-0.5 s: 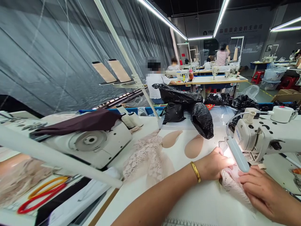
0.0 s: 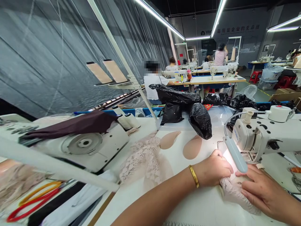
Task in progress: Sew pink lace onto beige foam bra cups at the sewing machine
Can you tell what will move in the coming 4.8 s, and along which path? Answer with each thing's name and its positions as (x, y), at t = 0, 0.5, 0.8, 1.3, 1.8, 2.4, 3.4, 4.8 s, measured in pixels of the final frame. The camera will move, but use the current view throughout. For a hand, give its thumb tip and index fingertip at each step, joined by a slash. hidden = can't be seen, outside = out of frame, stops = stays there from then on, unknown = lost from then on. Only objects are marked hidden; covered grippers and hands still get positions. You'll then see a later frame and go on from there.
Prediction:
pink lace bra cup piece: (234, 185) (234, 183) (235, 179) (238, 175) (236, 173) (232, 171) outside outside
left hand: (221, 173)/(224, 178) (220, 170)/(219, 177) (225, 168)/(223, 174) (231, 168)/(231, 173) (233, 177)/(236, 176) (220, 172)/(220, 177) outside outside/(234, 222)
right hand: (243, 192)/(245, 195) (243, 190)/(238, 188) (244, 182)/(242, 184) (248, 173)/(243, 166) (250, 172)/(246, 167) (246, 180)/(238, 170) outside outside

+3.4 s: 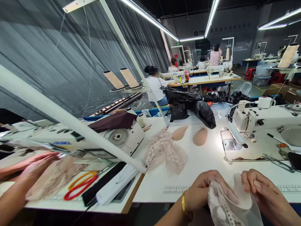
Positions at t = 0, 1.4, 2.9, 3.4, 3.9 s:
pink lace bra cup piece: (234, 204) (226, 180) (233, 182) (232, 182) (223, 172)
left hand: (226, 189)/(223, 194) (237, 180)/(235, 172) (246, 187)/(245, 180) (255, 197)/(250, 198) (237, 176)/(238, 179)
right hand: (254, 180)/(253, 193) (247, 188)/(246, 186) (253, 193)/(253, 202) (252, 191)/(251, 198) (255, 168)/(257, 172)

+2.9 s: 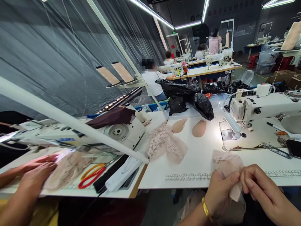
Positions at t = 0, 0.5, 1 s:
pink lace bra cup piece: (229, 169) (228, 170) (219, 161)
left hand: (240, 174)/(240, 168) (248, 183)/(244, 184) (232, 164)/(233, 167)
right hand: (247, 179)/(246, 187) (247, 177)/(245, 184) (251, 156)/(253, 160)

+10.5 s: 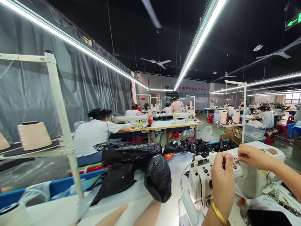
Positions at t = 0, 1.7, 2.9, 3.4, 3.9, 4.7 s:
left hand: (229, 153)/(232, 161) (243, 156)/(243, 160) unknown
right hand: (235, 157)/(239, 160) (230, 155)/(227, 149) unknown

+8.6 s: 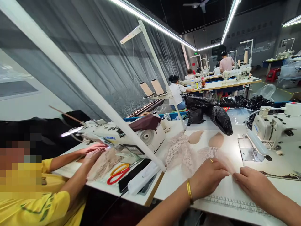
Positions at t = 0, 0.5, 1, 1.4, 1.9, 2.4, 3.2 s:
pink lace bra cup piece: (215, 158) (254, 165) (254, 164) (254, 164) (246, 159) (242, 188) (266, 208)
left hand: (225, 179)/(230, 180) (252, 164)/(248, 163) (252, 161)/(251, 161) (252, 160)/(251, 159) (245, 166)/(256, 167) (246, 187)/(242, 177) (255, 190)/(263, 184)
right hand: (239, 178)/(237, 181) (264, 164)/(256, 164) (263, 163)/(261, 167) (263, 161)/(260, 166) unknown

